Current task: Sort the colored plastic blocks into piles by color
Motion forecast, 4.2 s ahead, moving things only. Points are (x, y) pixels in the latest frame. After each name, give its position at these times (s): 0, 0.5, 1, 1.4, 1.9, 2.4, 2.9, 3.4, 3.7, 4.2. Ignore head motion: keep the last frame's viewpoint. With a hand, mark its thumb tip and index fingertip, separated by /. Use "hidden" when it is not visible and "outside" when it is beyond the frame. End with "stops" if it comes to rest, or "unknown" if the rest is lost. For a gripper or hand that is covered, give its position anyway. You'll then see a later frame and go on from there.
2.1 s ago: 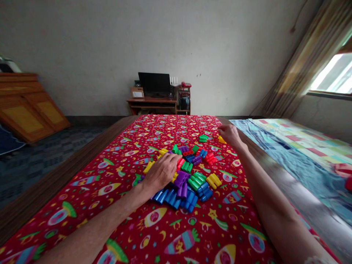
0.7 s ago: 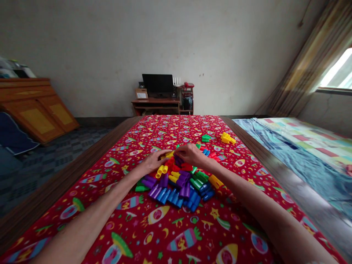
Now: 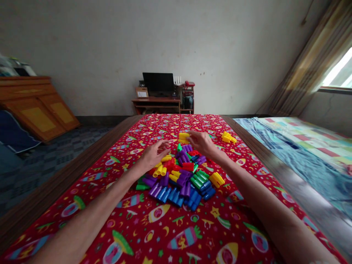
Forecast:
yellow plastic block: (166, 158) (163, 152) (168, 147) (181, 143) (230, 134) hidden hidden hidden hidden hidden
yellow plastic block: (158, 171) (158, 171) (158, 171) (158, 171) (156, 165) (172, 149) (224, 135) hidden hidden hidden
yellow plastic block: (163, 171) (163, 171) (163, 171) (163, 171) (163, 171) (163, 171) (161, 169) (165, 146) (174, 149) (179, 145)
left hand: (171, 150)/(170, 145) (165, 159)/(166, 151) (172, 151)/(168, 139) (177, 155)/(175, 139) (155, 164)/(157, 160) (176, 154)/(172, 140) (158, 175)/(167, 161) (167, 151)/(166, 152) (175, 152)/(173, 154) (180, 153)/(178, 151)

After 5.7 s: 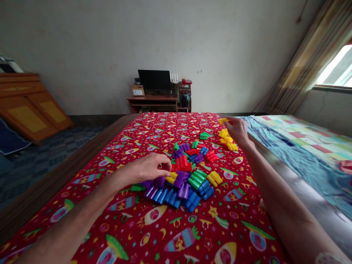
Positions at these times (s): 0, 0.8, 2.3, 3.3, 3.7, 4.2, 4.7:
yellow plastic block: (171, 177) (166, 167) (183, 143) (223, 135) hidden hidden hidden
yellow plastic block: (215, 179) (215, 179) (215, 179) (215, 179) (213, 175) (230, 132) hidden
left hand: (169, 172)/(170, 172) (162, 168)/(164, 164) (174, 150)/(169, 146) (196, 191)/(199, 181) (191, 179)/(193, 175) (190, 179)/(193, 174) (157, 143)/(163, 141)
right hand: (225, 123)/(223, 121) (231, 148)/(235, 146) (188, 140)/(187, 144) (222, 134)/(223, 140) (212, 182)/(208, 175) (229, 132)/(232, 129) unknown

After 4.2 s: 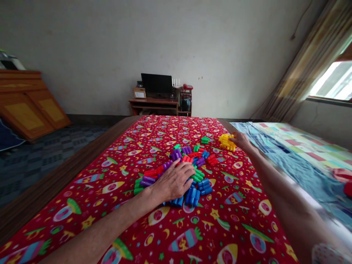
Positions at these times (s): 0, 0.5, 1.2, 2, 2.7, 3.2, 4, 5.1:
green plastic block: hidden (175, 148) (175, 148) (175, 148) (182, 144) (205, 140) hidden hidden
green plastic block: hidden hidden (184, 150) (184, 150) (184, 150) (171, 152) hidden hidden
green plastic block: hidden hidden hidden hidden hidden (177, 163) (177, 163) (195, 133)
left hand: (193, 181)/(196, 177) (162, 146)/(166, 143) (159, 151)/(166, 152) (162, 153)/(166, 156) (162, 154)/(166, 151) (165, 156)/(165, 153) (160, 153)/(163, 156) (161, 154)/(163, 157)

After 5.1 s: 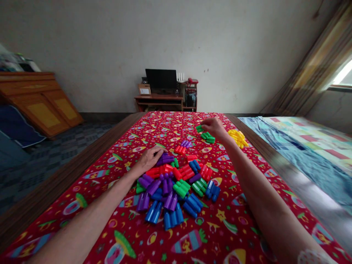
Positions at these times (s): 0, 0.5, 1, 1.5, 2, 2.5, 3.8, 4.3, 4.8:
green plastic block: (200, 128) (205, 136) hidden hidden hidden hidden hidden hidden hidden
green plastic block: (175, 163) (175, 163) (175, 160) (197, 129) (211, 133) hidden hidden hidden hidden
green plastic block: (140, 188) (140, 188) (140, 188) (140, 188) (140, 188) (140, 188) hidden (187, 125) (204, 136)
left hand: (165, 151)/(167, 154) (165, 151)/(167, 154) (165, 151)/(168, 154) (165, 152)/(167, 154) (165, 151)/(168, 154) (164, 152)/(168, 154) (156, 145)/(159, 144) (157, 146)/(160, 145) (159, 148)/(161, 146)
right hand: (203, 129)/(199, 128) (216, 134)/(217, 135) (175, 162)/(174, 160) (197, 131)/(195, 132) (211, 130)/(212, 135) (185, 148)/(185, 153) (158, 174)/(157, 172) (184, 131)/(180, 121) (208, 132)/(205, 134)

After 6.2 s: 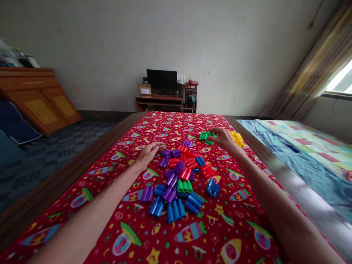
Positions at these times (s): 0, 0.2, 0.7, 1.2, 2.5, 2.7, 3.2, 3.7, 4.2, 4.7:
green plastic block: (185, 186) (185, 186) (184, 188) (194, 146) (206, 139) (206, 139) hidden hidden hidden hidden
green plastic block: hidden hidden hidden hidden hidden (180, 160) (206, 129) (209, 136) hidden hidden
left hand: (162, 147)/(164, 146) (162, 147)/(164, 146) (162, 148)/(165, 146) (161, 148)/(164, 146) (161, 147)/(164, 147) (161, 148)/(165, 147) (163, 148)/(165, 147) (162, 148)/(165, 147) (162, 146)/(165, 144) (171, 153)/(176, 153)
right hand: (209, 139)/(208, 135) (212, 140)/(211, 136) (182, 191)/(180, 186) (197, 146)/(191, 140) (183, 173)/(178, 167) (182, 166)/(176, 158) (204, 134)/(205, 128) (210, 136)/(207, 137) (185, 148)/(183, 145) (181, 163)/(176, 155)

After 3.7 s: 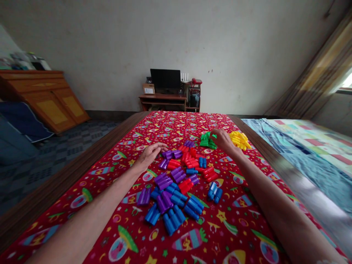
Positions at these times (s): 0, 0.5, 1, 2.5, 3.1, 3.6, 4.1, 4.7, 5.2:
red plastic block: hidden hidden hidden (212, 149) (228, 155) (246, 161) stops
red plastic block: hidden hidden hidden (191, 170) (191, 170) (205, 152) (239, 154) (241, 156) (241, 156)
blue plastic block: hidden hidden hidden (207, 167) (207, 167) (207, 167) (207, 167) (199, 165) (192, 163)
left hand: (162, 148)/(166, 147) (163, 147)/(166, 144) (171, 154)/(177, 154) (168, 151)/(172, 154) (167, 152)/(172, 153) (167, 152)/(172, 153) (167, 152)/(171, 154) (166, 153)/(171, 153) (168, 149)/(172, 152)
right hand: (212, 136)/(210, 137) (186, 148)/(184, 145) (181, 164)/(177, 156) (211, 153)/(208, 147) (227, 148)/(226, 149) (205, 156)/(199, 154) (239, 149)/(238, 150) (197, 177)/(191, 171) (198, 166)/(191, 163)

